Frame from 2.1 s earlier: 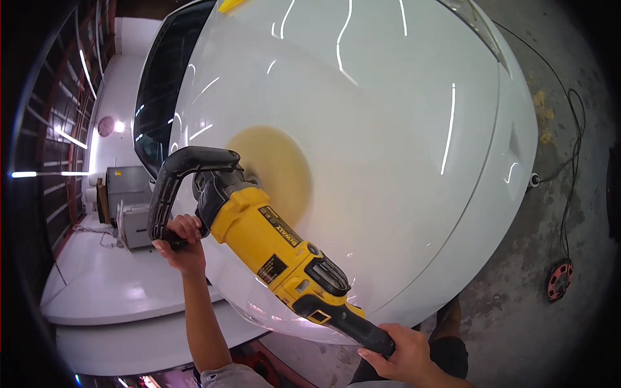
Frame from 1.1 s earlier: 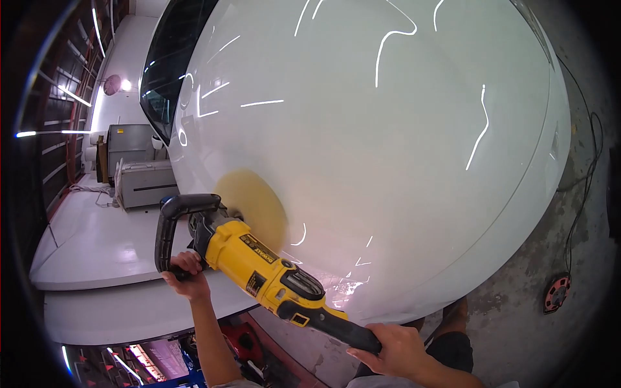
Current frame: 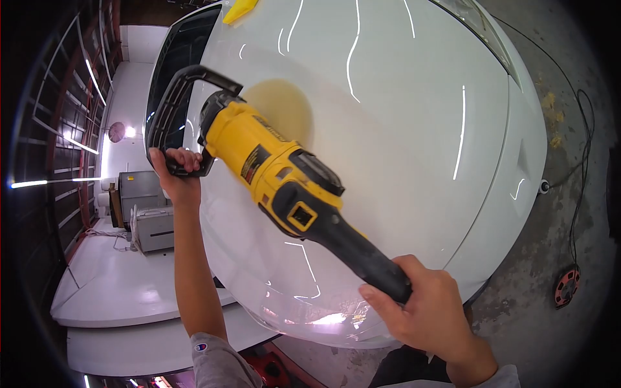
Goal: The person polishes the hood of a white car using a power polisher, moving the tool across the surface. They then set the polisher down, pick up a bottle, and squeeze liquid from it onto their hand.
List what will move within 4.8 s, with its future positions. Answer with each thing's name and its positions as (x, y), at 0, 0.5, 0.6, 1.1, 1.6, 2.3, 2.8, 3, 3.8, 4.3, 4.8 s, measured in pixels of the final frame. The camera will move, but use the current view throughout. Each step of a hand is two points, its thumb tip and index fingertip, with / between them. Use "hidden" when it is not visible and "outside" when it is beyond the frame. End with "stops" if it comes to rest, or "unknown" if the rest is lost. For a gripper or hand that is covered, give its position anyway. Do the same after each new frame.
yellow and black power polisher: (254, 155) (303, 219) (299, 239) (258, 280) (256, 293) (238, 210) (314, 272) (325, 310) (357, 244) (391, 227) (369, 328)
left hand: (149, 153)/(178, 164) (173, 224)/(209, 219) (172, 245)/(206, 236) (177, 295)/(201, 288) (186, 315)/(207, 308) (147, 231)/(177, 239) (212, 315)/(235, 295) (238, 354)/(257, 334) (228, 317)/(263, 302) (260, 265)/(282, 258) (287, 369)/(294, 347)
right hand: (368, 294)/(395, 282) (403, 343)/(424, 324) (395, 352)/(416, 334) (353, 358)/(370, 344) (349, 360)/(366, 344) (368, 318)/(400, 297) (430, 350)/(446, 330) (434, 359)/(449, 337) (512, 288)/(518, 261) (527, 279)/(528, 269) (464, 354)/(475, 336)

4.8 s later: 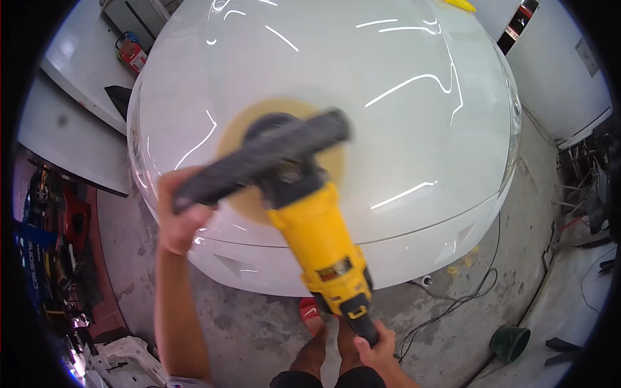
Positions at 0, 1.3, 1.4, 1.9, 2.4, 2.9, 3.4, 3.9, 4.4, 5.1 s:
yellow and black power polisher: (315, 238) (335, 64) (335, 50) (321, 4) outside outside (460, 23) (460, 74) (420, 186) (432, 266)
left hand: (204, 209)/(215, 190) (310, 75)/(328, 91) (287, 51)/(328, 67) (263, 4)/(291, 20) outside outside (435, 6)/(437, 27) (455, 74)/(451, 98) (472, 213)/(442, 189) (457, 297)/(450, 269)
right hand: (351, 338)/(362, 328) (359, 273)/(362, 233) (359, 252)/(361, 211) (369, 141)/(359, 96) (384, 64)/(372, 55) (442, 71)/(435, 63) (466, 133)/(452, 117) (445, 248)/(449, 215) (419, 330)/(415, 308) (407, 346)/(409, 341)

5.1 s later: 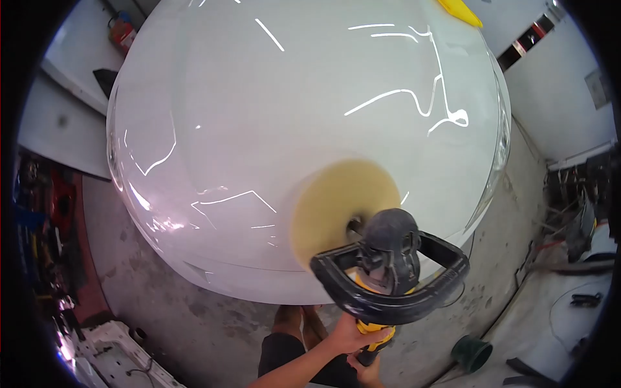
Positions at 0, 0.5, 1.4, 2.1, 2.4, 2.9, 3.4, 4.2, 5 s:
yellow and black power polisher: (378, 296) (362, 291) (436, 187) (375, 225) (419, 121) (435, 193) (392, 272) (395, 140) (357, 234)
left hand: (388, 336)/(387, 310) (368, 338)/(365, 307) (448, 232)/(422, 181) (371, 266)/(342, 206) (444, 157)/(398, 122) (451, 233)/(413, 187) (400, 314)/(377, 268) (400, 176)/(395, 172) (358, 276)/(362, 248)
right hand: (351, 358)/(354, 353) (346, 358)/(349, 351) (399, 313)/(405, 309) (361, 332)/(371, 326) (413, 285)/(418, 284) (407, 314)/(410, 314) (373, 347)/(379, 343) (370, 310)/(354, 309) (284, 343)/(293, 324)

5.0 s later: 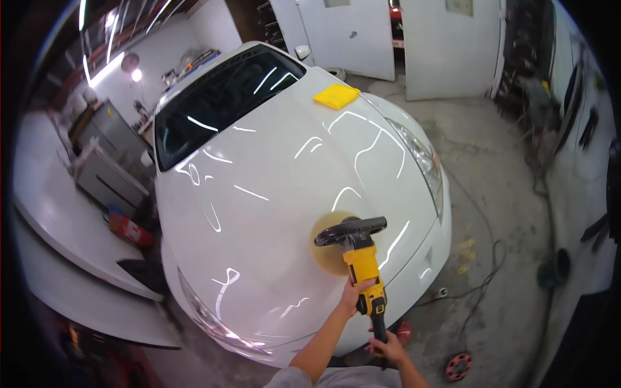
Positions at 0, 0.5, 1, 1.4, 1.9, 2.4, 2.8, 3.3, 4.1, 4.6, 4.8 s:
yellow and black power polisher: (363, 267) (329, 298) (402, 342) (490, 339) (500, 324) (509, 294) (510, 286) (489, 301) (487, 307) stops
white squeeze bottle with blue label: (442, 292) (442, 292) (442, 292) (442, 292) (442, 292) (442, 292) (442, 292) (442, 290) (446, 323) (389, 359) (372, 363)
left hand: (372, 280)/(368, 270) (341, 315)/(335, 300) (380, 368)/(418, 348) (483, 336)/(501, 338) (487, 324)/(503, 335) (431, 315)/(428, 319) (452, 291)/(448, 289) (443, 296)/(438, 288) (440, 323)/(443, 329) (396, 361)/(405, 356) (377, 363)/(380, 355)
right hand: (370, 340)/(370, 332) (354, 350)/(359, 348) outside/(386, 387) outside (473, 379)/(468, 373) (494, 323)/(492, 325) (492, 306)/(490, 308) (470, 312)/(471, 315) (463, 331)/(462, 331) (426, 356)/(423, 353) (414, 364)/(408, 362)

